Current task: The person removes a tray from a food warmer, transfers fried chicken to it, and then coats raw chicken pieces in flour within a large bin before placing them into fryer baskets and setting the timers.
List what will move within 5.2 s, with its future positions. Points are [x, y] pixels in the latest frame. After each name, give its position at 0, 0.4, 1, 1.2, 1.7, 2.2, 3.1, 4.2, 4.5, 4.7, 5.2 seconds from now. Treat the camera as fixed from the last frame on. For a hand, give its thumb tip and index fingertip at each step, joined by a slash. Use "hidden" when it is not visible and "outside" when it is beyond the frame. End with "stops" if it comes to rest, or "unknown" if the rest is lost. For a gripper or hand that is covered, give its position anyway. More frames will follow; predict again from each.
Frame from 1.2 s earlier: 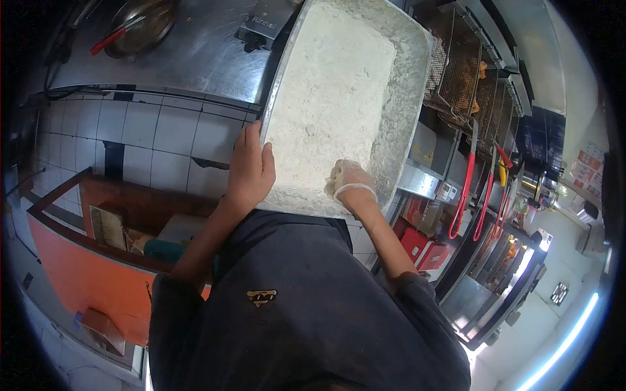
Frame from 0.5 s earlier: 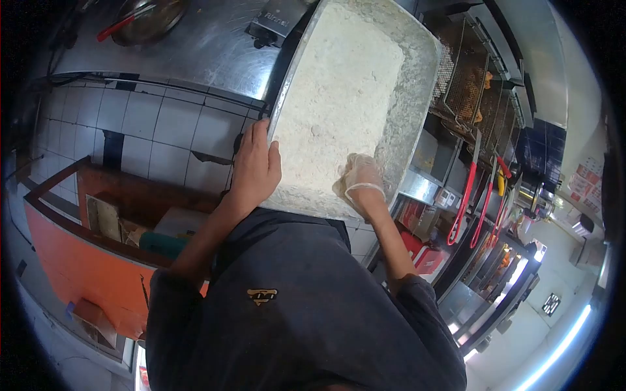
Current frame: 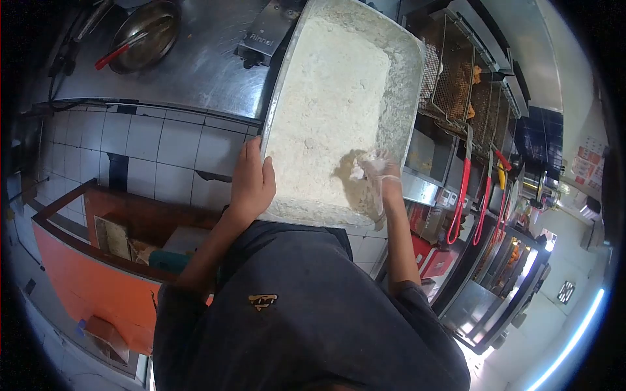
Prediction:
flour-coated chicken piece: [362, 166] [415, 107] [430, 46] hidden hidden hidden hidden hidden hidden hidden hidden
wire fryer basket with red handle: [431, 76] [431, 76] [431, 76] [431, 76] [431, 76] [431, 76] [435, 71] [425, 87] [416, 80] [411, 83] [418, 95]
left hand: [267, 159]/[260, 138] [266, 161]/[259, 141] [268, 160]/[262, 143] [268, 159]/[261, 142] [270, 162]/[262, 139] [307, 170]/[309, 170] [365, 198]/[364, 178] [445, 224]/[443, 218] [434, 204]/[432, 199] [428, 200]/[426, 196] [414, 201]/[412, 198]
right hand: [361, 162]/[365, 157] [424, 99]/[415, 97] [437, 44]/[434, 43] [449, 43]/[449, 46] [425, 69]/[408, 61] [336, 205]/[325, 194] [474, 188]/[458, 179] [440, 166]/[434, 171] [428, 149]/[421, 153] [420, 146]/[413, 150] [453, 214]/[457, 211]

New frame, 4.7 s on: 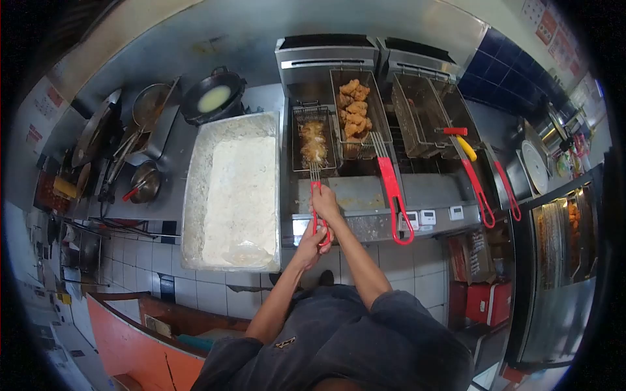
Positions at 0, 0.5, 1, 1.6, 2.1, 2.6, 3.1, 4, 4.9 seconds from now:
large metal flour bin: [236, 194] [236, 194] [236, 194] [236, 194] [233, 200] [245, 225] [267, 378] outside outside
left hand: [325, 227]/[326, 225] [325, 237]/[328, 236] [313, 263]/[319, 265] [221, 262]/[226, 263] [222, 273]/[222, 265] [223, 313]/[224, 314] outside outside unknown
right hand: [312, 186]/[312, 193] [430, 232]/[432, 226] [426, 229]/[426, 221] [325, 266]/[328, 266] [242, 144]/[246, 143] [245, 133]/[255, 132] [184, 334]/[190, 317] outside outside

